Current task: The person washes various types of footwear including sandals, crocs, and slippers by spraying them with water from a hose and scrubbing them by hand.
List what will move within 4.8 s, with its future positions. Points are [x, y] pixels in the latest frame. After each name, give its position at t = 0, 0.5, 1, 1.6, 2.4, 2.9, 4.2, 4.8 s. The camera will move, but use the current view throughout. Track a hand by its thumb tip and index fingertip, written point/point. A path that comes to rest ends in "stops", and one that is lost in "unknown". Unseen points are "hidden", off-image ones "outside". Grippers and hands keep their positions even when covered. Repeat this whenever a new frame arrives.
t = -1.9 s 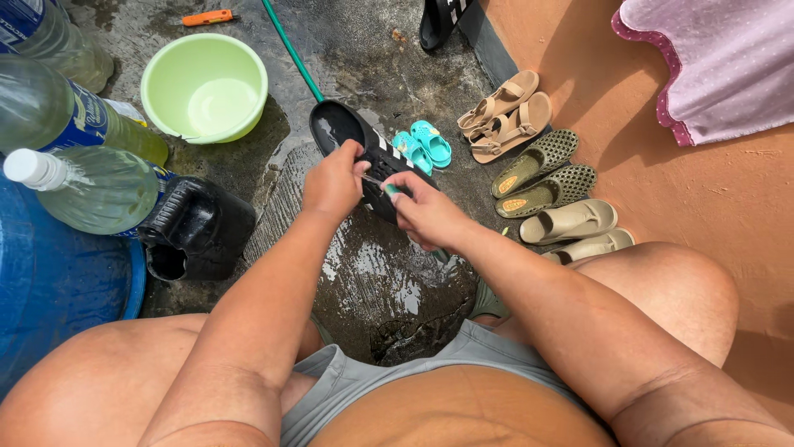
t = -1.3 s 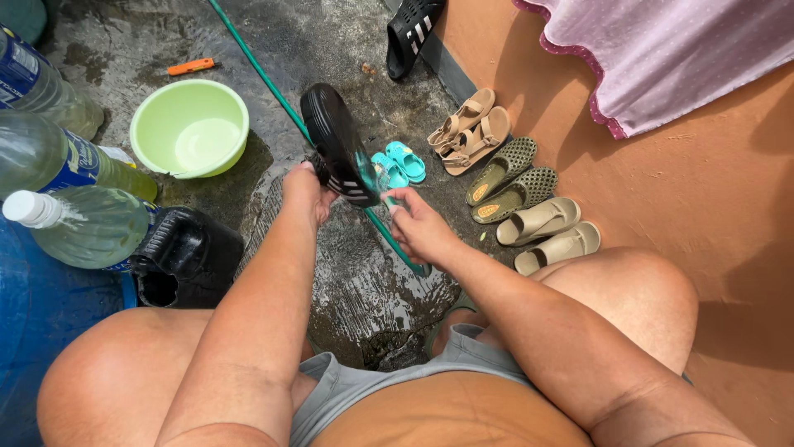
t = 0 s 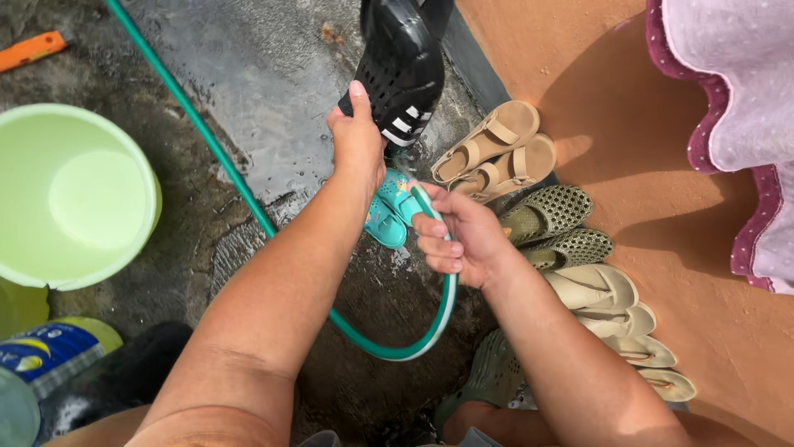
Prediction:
black slide with white stripes: [399, 68] [387, 21] [390, 17] [369, 32] stops
green garden hose: [354, 337] [330, 305] [329, 299] [344, 310] [367, 274] [316, 264] [329, 272] [349, 270]
tan strappy sandal: [486, 140] [486, 140] [486, 140] [486, 140] [424, 74] [299, 112] [348, 118] [391, 123]
left hand: [353, 83]/[354, 96] [365, 34]/[353, 55] [379, 22]/[364, 35] [424, 146]/[425, 141] [395, 109]/[402, 120] [303, 155]/[296, 142] [365, 194]/[330, 131] [381, 136]/[382, 145]
right hand: [435, 200]/[414, 187] [398, 230]/[379, 213] [405, 219]/[387, 204] [437, 230]/[422, 215] [454, 213]/[441, 188] [389, 250]/[367, 227] [404, 226]/[390, 204] [432, 189]/[422, 168]

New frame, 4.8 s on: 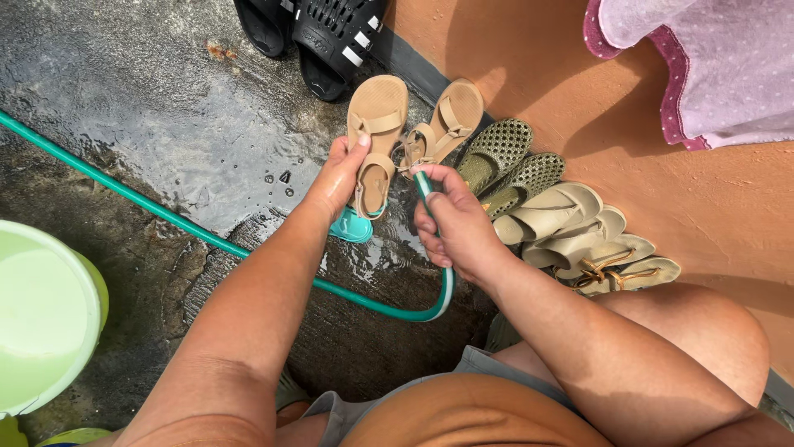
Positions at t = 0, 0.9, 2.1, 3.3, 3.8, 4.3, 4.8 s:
green garden hose: [347, 296] [352, 270] [342, 297] [366, 265] [355, 264] [365, 266] [362, 241]
tan strappy sandal: [375, 140] [402, 143] [394, 152] [412, 72] [411, 73] [413, 62] [400, 53]
left hand: [363, 137]/[365, 144] [375, 140]/[374, 137] [371, 151]/[369, 140] [381, 72]/[383, 59] [384, 66]/[362, 43] [422, 77]/[397, 73] [420, 70]/[384, 68]
right hand: [426, 199]/[412, 176] [436, 181]/[419, 153] [435, 196]/[421, 176] [471, 180]/[461, 153] [457, 185]/[445, 161] [447, 185]/[435, 161] [465, 162]/[455, 135]

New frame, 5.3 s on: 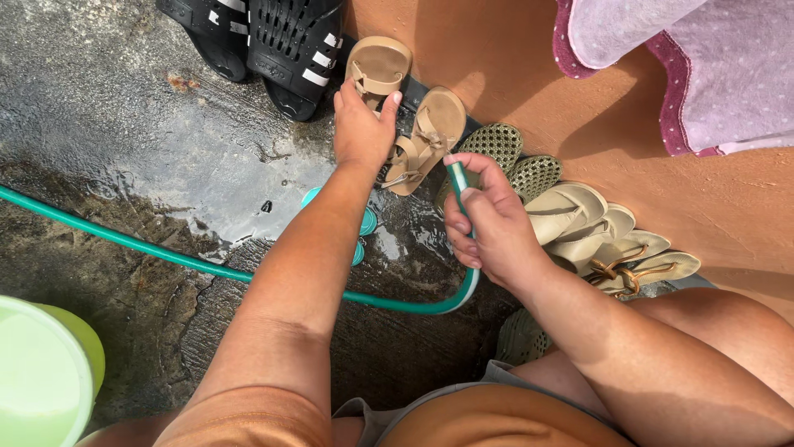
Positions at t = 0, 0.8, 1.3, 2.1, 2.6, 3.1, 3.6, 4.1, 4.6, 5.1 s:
green garden hose: [366, 300] [381, 348] [355, 342] [306, 331] [287, 319] [294, 331] [300, 329] [303, 334] [312, 336] [308, 331]
tan strappy sandal: [377, 77] [373, 102] stops
tan strappy sandal: [426, 139] [436, 140] [403, 192] [276, 186] [295, 205] [289, 208] [286, 203] [294, 207] [306, 211] [284, 175]
left hand: [398, 95]/[354, 77] [434, 191]/[405, 170] [394, 201]/[381, 189] [289, 212]/[282, 206] [299, 208]/[295, 209] [276, 195]/[270, 195] [293, 202]/[278, 205] [305, 206]/[290, 181] [314, 206]/[299, 192] [276, 166]/[269, 160]
right hand: [461, 193]/[445, 166] [439, 233]/[426, 214] [407, 259]/[385, 233] [380, 302]/[359, 279] [412, 322]/[390, 299] [403, 287]/[385, 274] [377, 294]/[357, 273] [394, 278]/[374, 257] [396, 268]/[379, 247] [385, 295]/[358, 273]

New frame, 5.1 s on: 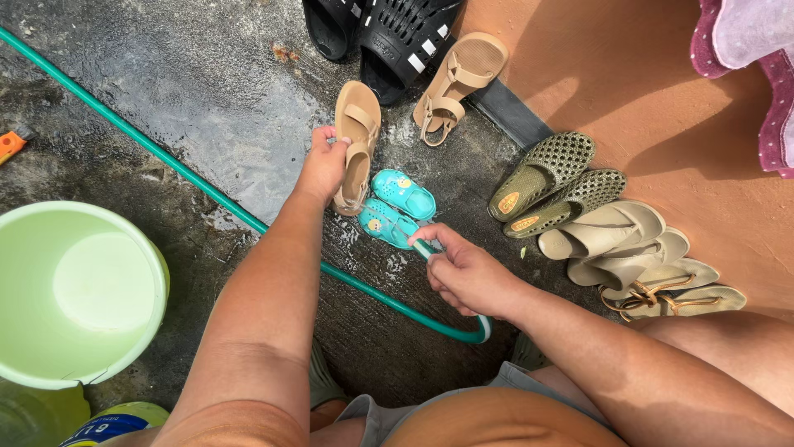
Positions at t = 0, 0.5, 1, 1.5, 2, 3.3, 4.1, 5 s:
green garden hose: [357, 287] [357, 288] [359, 288] [363, 284] [364, 317] [366, 301] [413, 310] [431, 303]
tan strappy sandal: [355, 147] [350, 147] [366, 160] [387, 165] [405, 148] [463, 183] [480, 176] [466, 155]
left hand: [343, 141]/[337, 136] [339, 135]/[352, 129] [368, 148]/[373, 140] [393, 168]/[390, 157] [411, 149]/[413, 133] [456, 175]/[456, 157] [456, 164]/[474, 149] [455, 150]/[462, 135]
right hand: [434, 268]/[411, 244] [431, 263]/[413, 238] [444, 234]/[430, 211] [455, 222]/[441, 199] [446, 256]/[433, 235] [489, 279]/[482, 257] [521, 272]/[508, 248] [525, 255]/[514, 235]

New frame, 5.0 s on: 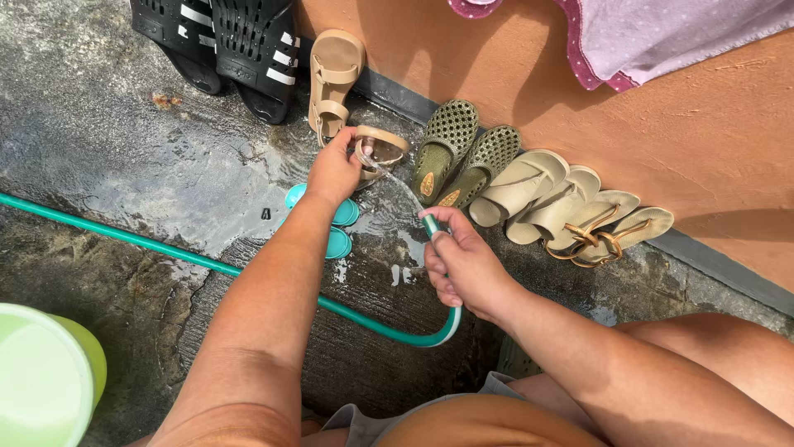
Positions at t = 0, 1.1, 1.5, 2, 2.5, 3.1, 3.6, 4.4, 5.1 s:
green garden hose: [350, 315] [356, 330] [374, 345] [357, 316] [294, 299] [296, 301] [324, 321] [348, 343] [336, 324]
tan strappy sandal: [377, 151] [381, 95] stops
olive green perforated shoe: [443, 150] [443, 150] [447, 131] [391, 153] [295, 150] [295, 169] [332, 161] [363, 172] [348, 173]
left hand: [358, 152]/[361, 135] [356, 86]/[349, 78] [447, 129]/[443, 158] [390, 154]/[381, 160] [302, 162]/[289, 151] [321, 180]/[302, 177] [359, 170]/[357, 164] [383, 152]/[371, 164] [363, 142]/[364, 159]
right hand: [432, 241]/[419, 224] [431, 258]/[416, 242] [435, 253]/[423, 239] [416, 237]/[399, 216] [347, 231]/[331, 212] [370, 226]/[355, 211] [393, 238]/[379, 223] [418, 235]/[405, 225] [409, 235]/[395, 221]

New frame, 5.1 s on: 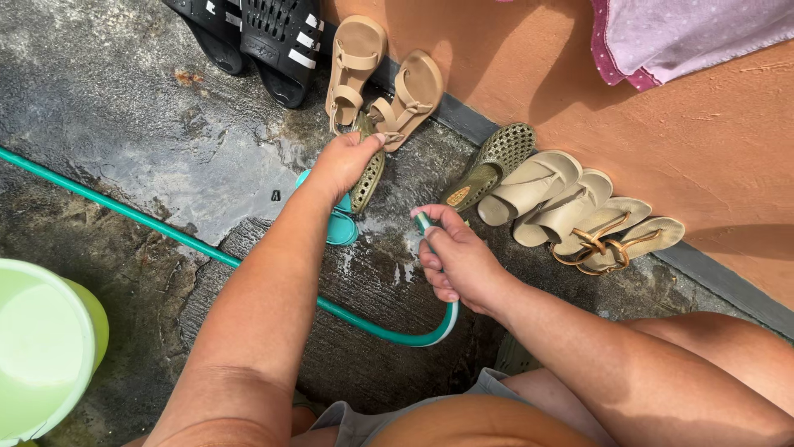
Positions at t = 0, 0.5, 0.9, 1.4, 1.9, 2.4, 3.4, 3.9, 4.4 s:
green garden hose: [349, 317] [343, 306] [344, 373] [357, 345] [358, 333] [341, 389] [333, 292] [322, 324] [329, 288]
tan strappy sandal: [408, 99] [408, 99] [408, 99] [408, 99] [392, 94] stops
olive green perforated shoe: [368, 168] [377, 180] [393, 229] [400, 245] [400, 245] [399, 232] [358, 157] [329, 151] [350, 166]
left hand: [383, 138]/[383, 156] [397, 203]/[395, 201] [414, 250]/[407, 248] [429, 170]/[428, 160] [428, 152]/[425, 99] [413, 292]/[402, 276] [351, 121]/[360, 127] [315, 124]/[338, 120] [346, 134]/[362, 142]
right hand: [427, 233]/[413, 219] [424, 226]/[411, 216] [428, 266]/[415, 257] [439, 252]/[426, 242] [439, 248]/[425, 239] [430, 280]/[418, 274] [406, 219]/[391, 200] [391, 259]/[377, 245] [399, 242]/[382, 219]

